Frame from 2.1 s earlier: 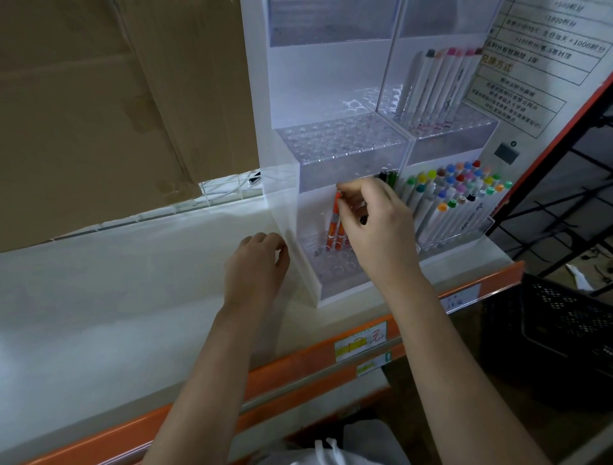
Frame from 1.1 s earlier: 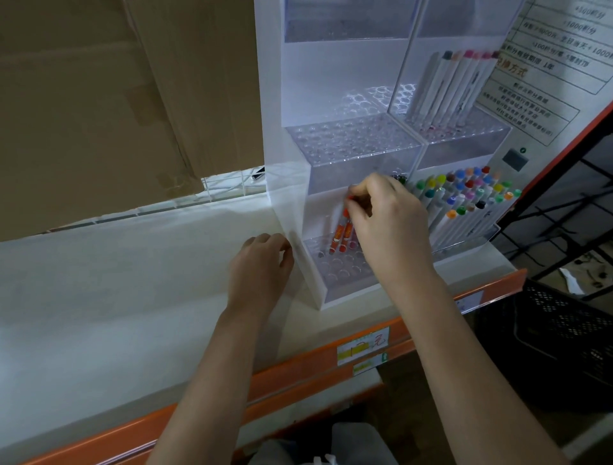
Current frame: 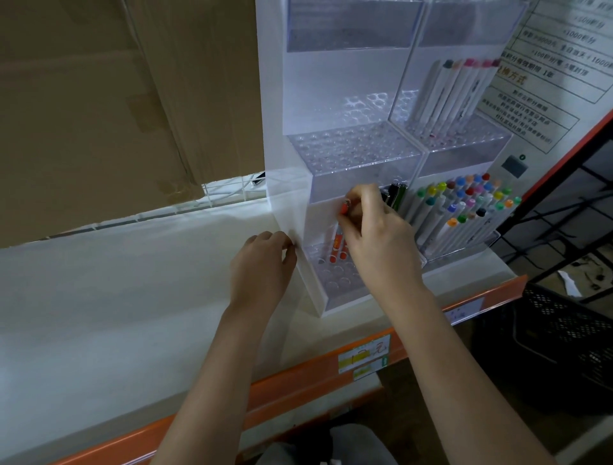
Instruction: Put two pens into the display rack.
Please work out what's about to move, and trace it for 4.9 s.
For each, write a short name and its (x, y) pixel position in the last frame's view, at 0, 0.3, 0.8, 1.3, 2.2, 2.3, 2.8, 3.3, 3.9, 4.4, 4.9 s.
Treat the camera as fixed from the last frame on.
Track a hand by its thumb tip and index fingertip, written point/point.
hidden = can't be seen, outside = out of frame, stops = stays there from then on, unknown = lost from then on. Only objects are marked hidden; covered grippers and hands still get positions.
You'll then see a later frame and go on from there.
pink pen: hidden hidden outside outside outside outside (190, 265) (349, 218) (343, 227) (328, 233) (330, 233)
pink pen: hidden hidden outside outside outside outside (125, 286) (290, 241) (303, 239) (293, 234) (286, 233)
left hand: (287, 242)/(288, 243) (276, 242)/(273, 237) (99, 350)/(90, 335) outside outside outside (131, 271)/(127, 264) (293, 231)/(295, 223) (302, 230)/(305, 221) (296, 225)/(296, 214) (287, 222)/(286, 211)
right hand: (338, 216)/(351, 205) (327, 239)/(330, 217) (158, 362)/(145, 336) outside outside outside (170, 249)/(171, 236) (344, 206)/(364, 167) (345, 216)/(357, 187) (330, 213)/(333, 209) (338, 213)/(344, 208)

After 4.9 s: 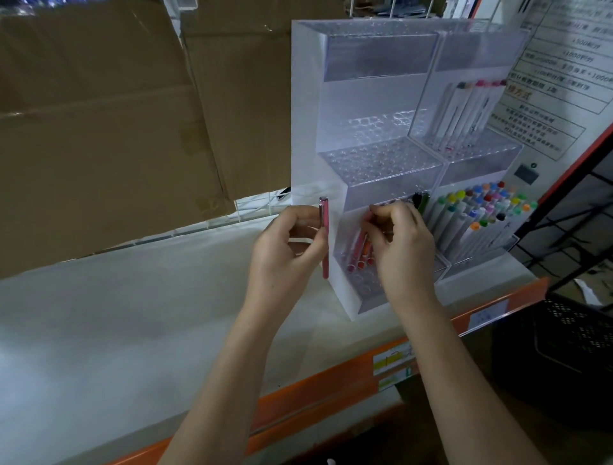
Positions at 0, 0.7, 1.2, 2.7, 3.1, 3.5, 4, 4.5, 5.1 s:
pink pen: (325, 239) (334, 243) (336, 249) (347, 245) (348, 241) stops
left hand: (325, 229)/(327, 218) (334, 234)/(338, 225) (340, 242)/(343, 234) (298, 261)/(299, 257) stops
right hand: (368, 220)/(373, 216) (358, 223)/(369, 222) (376, 219)/(377, 212) (353, 226)/(357, 226) (357, 220)/(358, 221) (354, 219)/(357, 223) (356, 223)/(359, 215) (356, 225)/(361, 213) (354, 221)/(357, 218)

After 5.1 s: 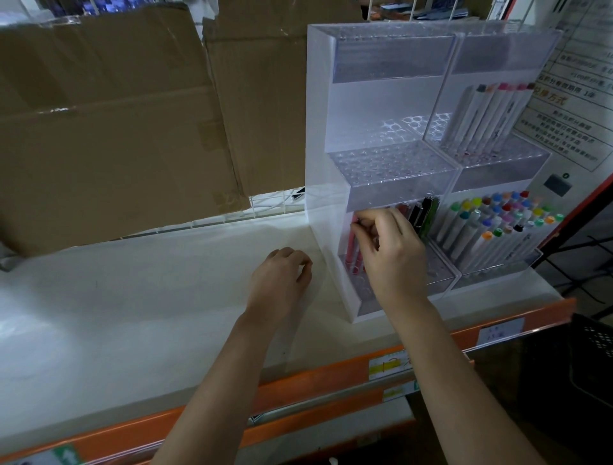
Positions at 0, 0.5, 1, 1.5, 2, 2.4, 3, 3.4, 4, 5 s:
green pen: hidden hidden outside outside outside outside outside (8, 283) (277, 244) (466, 213)
white marker with purple ends: hidden hidden outside outside outside outside outside outside (255, 244) (425, 230)
left hand: (304, 260)/(308, 259) (304, 260)/(306, 259) (252, 274)/(251, 263) outside outside outside outside outside (259, 249)/(261, 239) (418, 240)/(437, 227)
right hand: (359, 222)/(361, 219) (360, 223)/(365, 213) (268, 310)/(260, 288) (10, 340)/(13, 320) outside outside outside (19, 268)/(5, 259) (285, 234)/(278, 217) (463, 204)/(481, 176)

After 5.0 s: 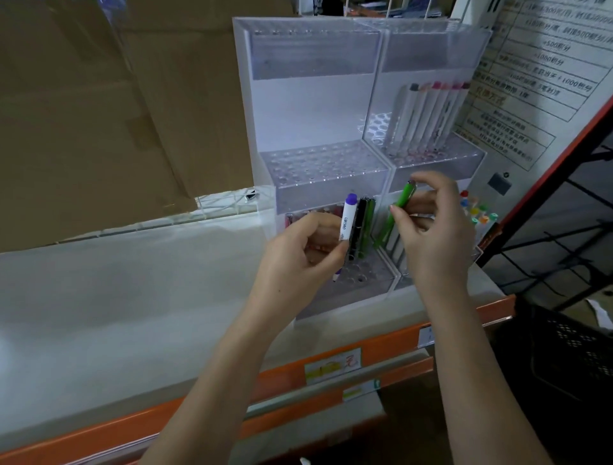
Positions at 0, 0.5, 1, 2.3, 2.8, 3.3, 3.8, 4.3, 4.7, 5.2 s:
green pen: (395, 214) (378, 235) (374, 239) (373, 238) (375, 232) stops
white marker with purple ends: (345, 233) (344, 233) (340, 236) (342, 238) (342, 249) (419, 248) (514, 100) (424, 84) (393, 125) (392, 128)
left hand: (344, 243)/(355, 230) (344, 243)/(354, 230) (340, 245)/(349, 232) (341, 246)/(350, 233) (342, 256)/(342, 247) (412, 257)/(419, 247) (449, 139)/(444, 136) (378, 126)/(367, 125) (374, 130)/(366, 128) (372, 132)/(362, 130)
right hand: (393, 205)/(408, 177) (382, 214)/(389, 210) (378, 210)/(388, 210) (378, 206)/(389, 195) (358, 233)/(357, 219) (429, 236)/(435, 221) (536, 76)/(543, 66) (437, 55)/(443, 27) (401, 92)/(401, 90) (401, 88)/(402, 88)

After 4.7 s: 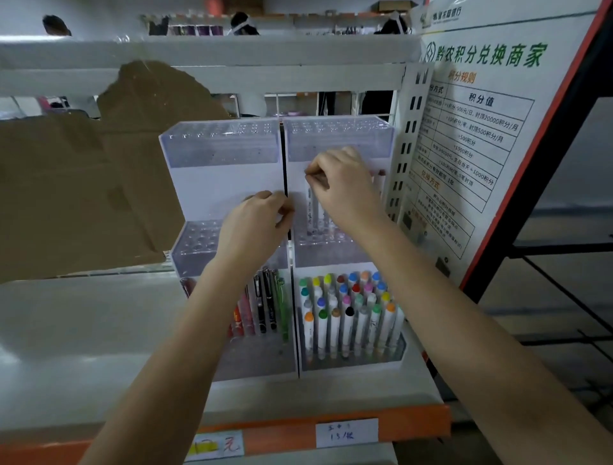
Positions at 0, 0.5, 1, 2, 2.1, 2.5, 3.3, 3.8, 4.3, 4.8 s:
white marker with purple ends: hidden hidden outside outside outside outside outside (79, 386) (285, 318) (344, 198)
white marker with yellow ends: hidden hidden outside outside outside outside outside (52, 364) (233, 293) (266, 179)
left hand: (288, 208)/(287, 205) (285, 209)/(283, 206) (127, 230)/(125, 246) outside outside outside outside (65, 349)/(51, 343) (250, 278)/(233, 272) (277, 167)/(268, 156)
right hand: (311, 177)/(313, 175) (310, 174)/(313, 173) (154, 218)/(160, 213) outside outside outside outside (72, 363)/(92, 348) (289, 295)/(301, 284) (353, 182)/(364, 165)

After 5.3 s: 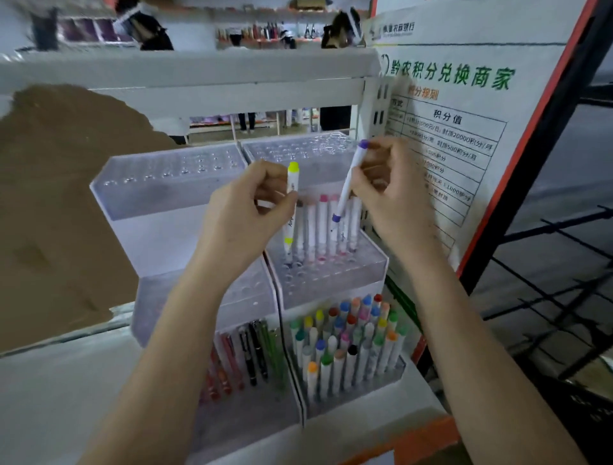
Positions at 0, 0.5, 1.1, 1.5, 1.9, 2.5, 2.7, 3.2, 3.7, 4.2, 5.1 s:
white marker with purple ends: (349, 182) (281, 202) (277, 230) (275, 229) (275, 229) (275, 229) (275, 229) (275, 229) (275, 229) (275, 229) hidden
white marker with yellow ends: (290, 207) (251, 199) (250, 205) (261, 204) (354, 192) (368, 206) (361, 227) (360, 227) (364, 218) hidden hidden
left hand: (296, 192)/(292, 180) (250, 187)/(248, 178) (249, 190)/(245, 183) (261, 192)/(260, 181) (335, 205)/(343, 197) (339, 243)/(337, 241) (339, 243)/(338, 241) (343, 236)/(339, 236) (302, 254)/(293, 247) outside outside
right hand: (351, 169)/(360, 147) (278, 185)/(277, 159) (275, 197)/(284, 201) (282, 192)/(277, 190) (353, 162)/(357, 151) (371, 178)/(372, 166) (359, 199)/(365, 200) (365, 202)/(363, 199) (313, 256)/(312, 248) outside outside

